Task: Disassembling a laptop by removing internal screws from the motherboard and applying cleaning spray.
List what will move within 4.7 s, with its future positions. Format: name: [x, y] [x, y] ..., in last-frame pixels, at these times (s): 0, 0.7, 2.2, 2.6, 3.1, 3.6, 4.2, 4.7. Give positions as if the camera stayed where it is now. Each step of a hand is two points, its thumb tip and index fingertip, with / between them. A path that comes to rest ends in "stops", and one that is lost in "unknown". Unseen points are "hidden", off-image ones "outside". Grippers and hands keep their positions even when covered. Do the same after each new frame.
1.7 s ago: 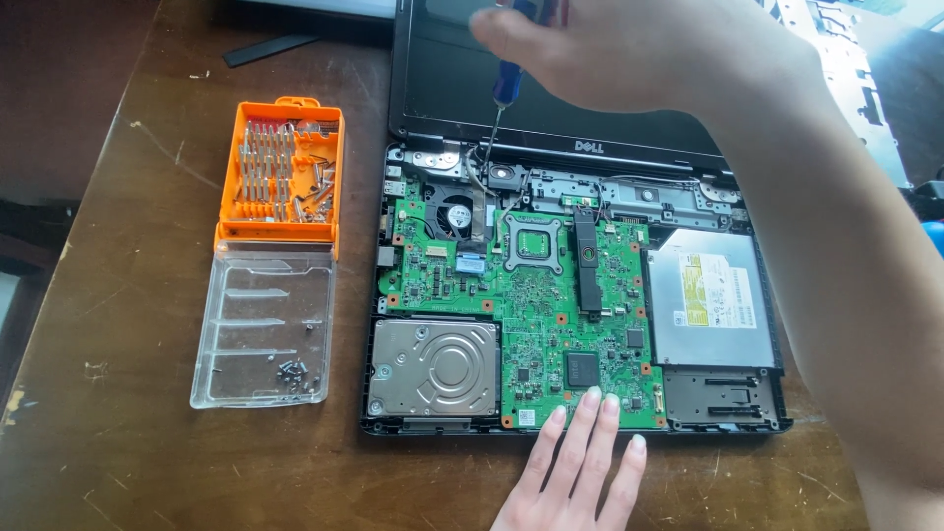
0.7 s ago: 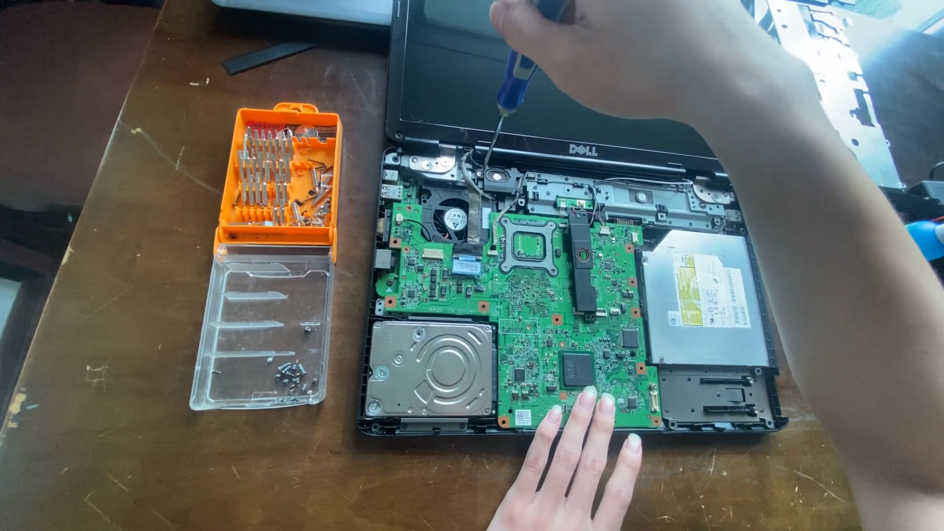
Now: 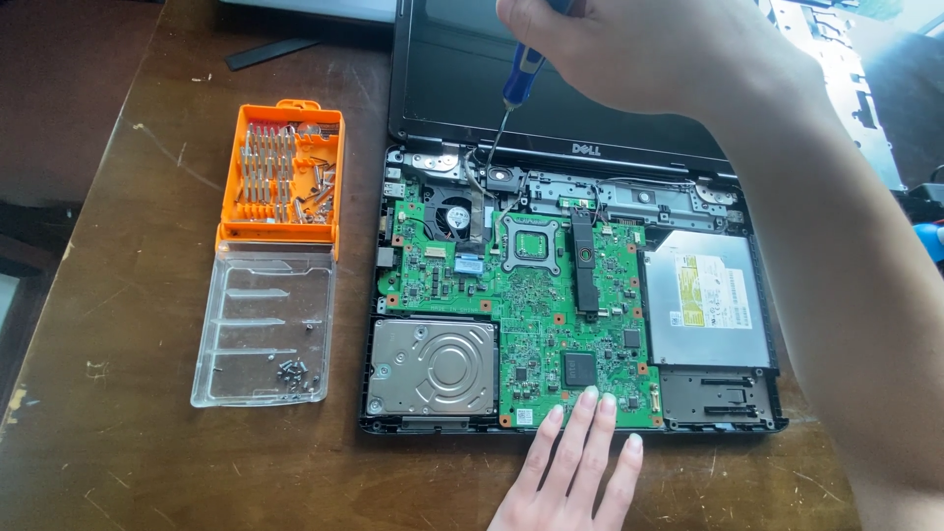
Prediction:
blue-handled screwdriver: [521, 78] [514, 82] [707, 308] [856, 273] [870, 342] [816, 326] stops
blue spray bottle: hidden hidden hidden [897, 248] [897, 248] [897, 248] [897, 248] outside
left hand: [632, 480]/[638, 438] [633, 481]/[637, 437] [451, 395]/[438, 375] [287, 368]/[258, 317] [292, 357]/[253, 305] [315, 372]/[259, 290] [313, 369]/[262, 298] [315, 371]/[255, 297]
right hand: outside/[570, 43] [496, 8]/[543, 43] [749, 253]/[747, 193] [880, 295]/[883, 258] [875, 364]/[904, 345] [799, 357]/[821, 340] [908, 252]/outside outside

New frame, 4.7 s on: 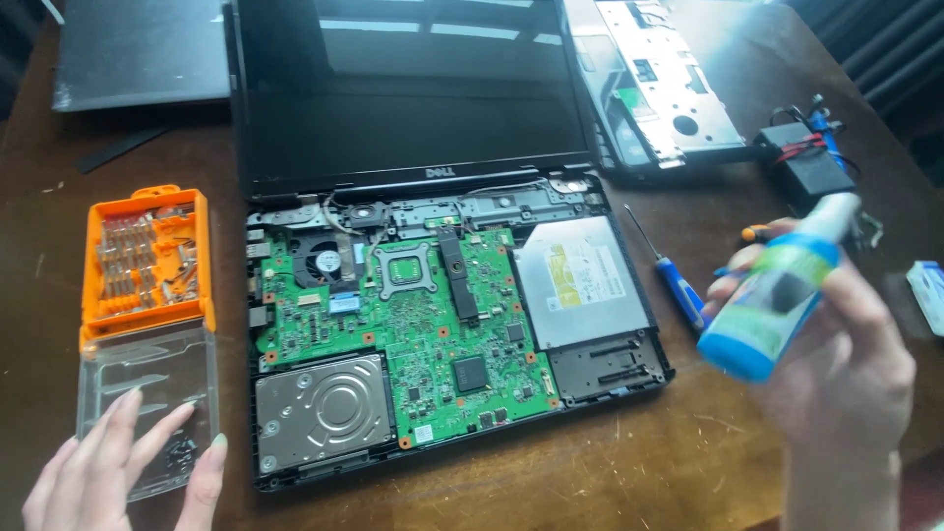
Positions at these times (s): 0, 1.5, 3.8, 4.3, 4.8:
blue spray bottle: [774, 295] [651, 418] [711, 375] [745, 351] [727, 347]
right hand: [827, 273]/[778, 227] [693, 396]/[644, 332] [703, 319]/[700, 393] [772, 289]/[720, 355] [729, 310]/[702, 353]

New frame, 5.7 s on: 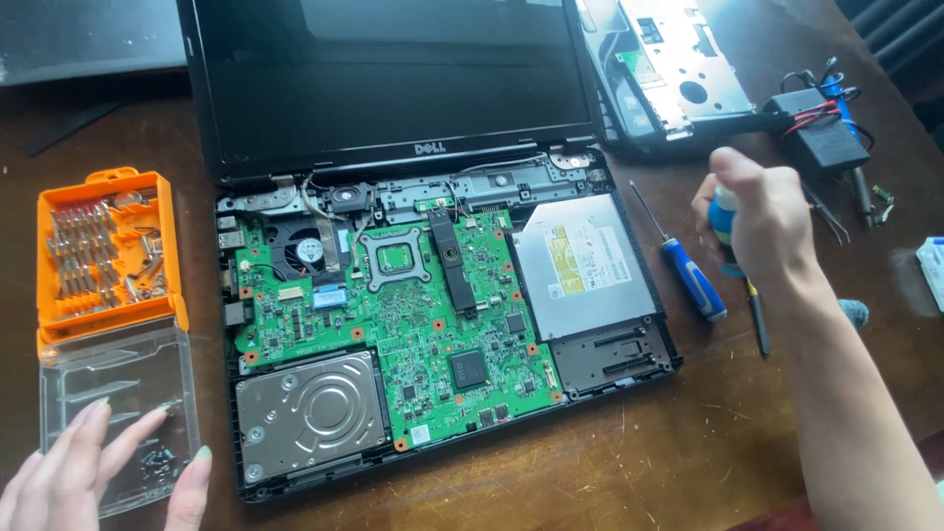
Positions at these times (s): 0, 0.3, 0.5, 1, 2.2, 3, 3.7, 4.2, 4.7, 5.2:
blue spray bottle: [723, 218] [673, 191] [662, 174] [566, 135] [320, 151] hidden hidden hidden hidden [667, 179]
left hand: [200, 461]/[94, 403] [206, 460]/[102, 399] [212, 460]/[105, 401] [205, 454]/[104, 406] [190, 463]/[103, 419] [195, 466]/[106, 423] [198, 463]/[110, 423] [197, 463]/[110, 420] [199, 461]/[112, 419] [200, 459]/[117, 416]
right hand: [719, 160]/[703, 228] [652, 132]/[673, 215] [640, 120]/[671, 197] [504, 121]/[576, 180] [231, 154]/[346, 194] [330, 158]/[410, 189] [433, 150]/[503, 188] [493, 148]/[577, 183] [542, 146]/[601, 188] [686, 91]/[641, 184]

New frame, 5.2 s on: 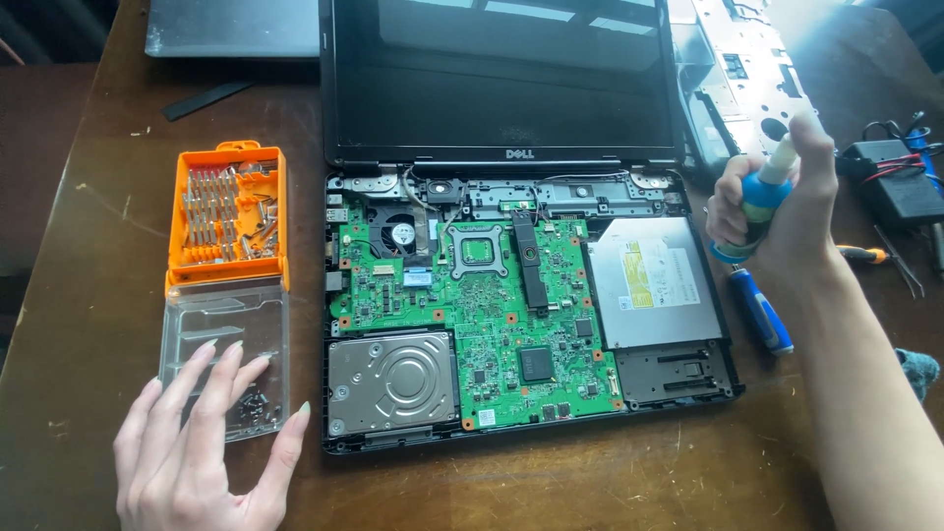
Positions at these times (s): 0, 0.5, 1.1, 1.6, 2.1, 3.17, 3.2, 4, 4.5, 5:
blue spray bottle: [758, 202] [745, 216] [809, 220] [792, 226] [800, 230] [766, 359] [761, 351] [659, 449] [646, 400] [748, 351]
left hand: [293, 403]/[234, 351] [293, 400]/[232, 349] [291, 403]/[228, 346] [291, 399]/[227, 343] [292, 399]/[231, 347] [298, 403]/[264, 364] [298, 403]/[264, 364] [299, 405]/[282, 372] [300, 408]/[289, 379] [300, 407]/[295, 383]
right hand: [792, 120]/[728, 205] [744, 161]/[721, 228] [873, 153]/[787, 242] [825, 165]/[772, 245] [828, 158]/[776, 242] [771, 315]/[744, 375] [765, 308]/[740, 372] [629, 451]/[642, 474] [621, 399]/[635, 427] [751, 304]/[727, 368]

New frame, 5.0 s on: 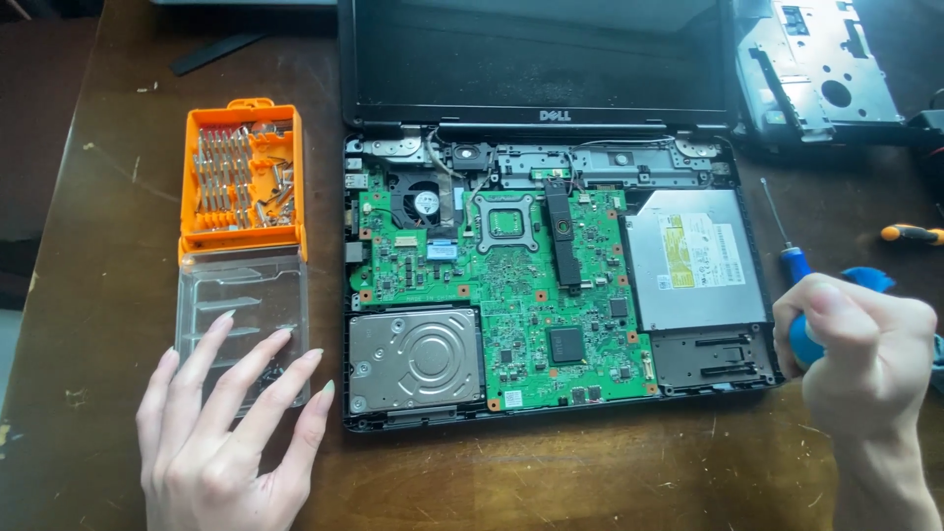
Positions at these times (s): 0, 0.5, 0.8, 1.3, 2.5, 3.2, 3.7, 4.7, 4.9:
blue spray bottle: [807, 341] [829, 350] [879, 382] [906, 409] [887, 355] [861, 328] [753, 232] [573, 86] [593, 108]
black speaker bar: [562, 233] [562, 233] [574, 218] [599, 189] [531, 138] [574, 245] [570, 254] stops
left hand: [319, 383]/[313, 358] [535, 296]/[541, 270] [549, 264]/[564, 267] [610, 195]/[623, 185] [546, 76]/[542, 128] [594, 277]/[597, 257] [621, 397]/[568, 370] [512, 451]/[491, 473] [521, 448]/[492, 474]
right hand: [818, 289]/[778, 357] [870, 311]/[794, 374] [925, 338]/[829, 402] outside/[850, 425] [927, 317]/[831, 362] [884, 277]/[816, 344] [755, 156]/[732, 260] [548, 4]/[580, 125] [574, 23]/[604, 144]

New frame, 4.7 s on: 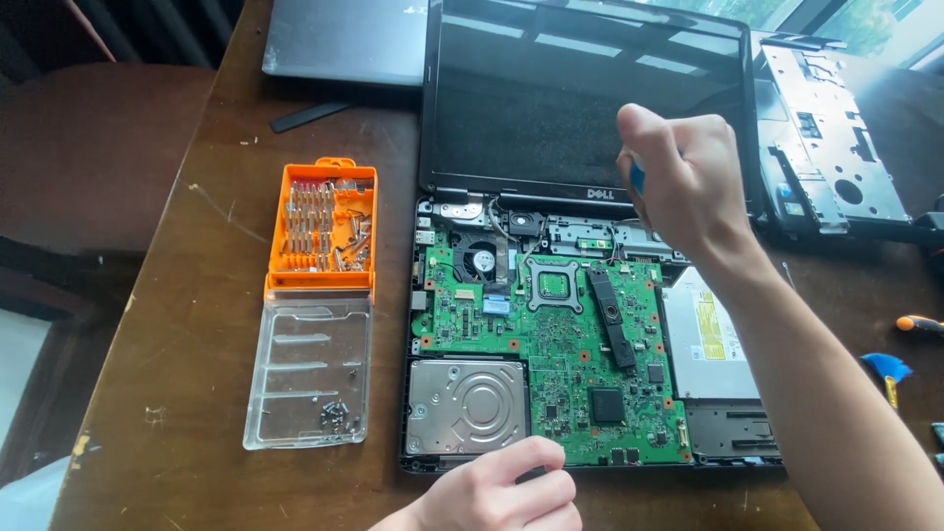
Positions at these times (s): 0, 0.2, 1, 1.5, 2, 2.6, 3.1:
blue spray bottle: [637, 180] [653, 199] [664, 225] [746, 244] [774, 262] [817, 264] hidden
left hand: [568, 503]/[540, 525] [573, 501]/[539, 526] outside [630, 517]/[537, 516] [630, 509]/[544, 510] stops
right hand: [624, 117]/[638, 210] [643, 133]/[659, 228] [656, 169]/[670, 252] [732, 188]/[751, 275] [765, 213]/[796, 288] [780, 227]/[824, 298] [778, 212]/[814, 283]

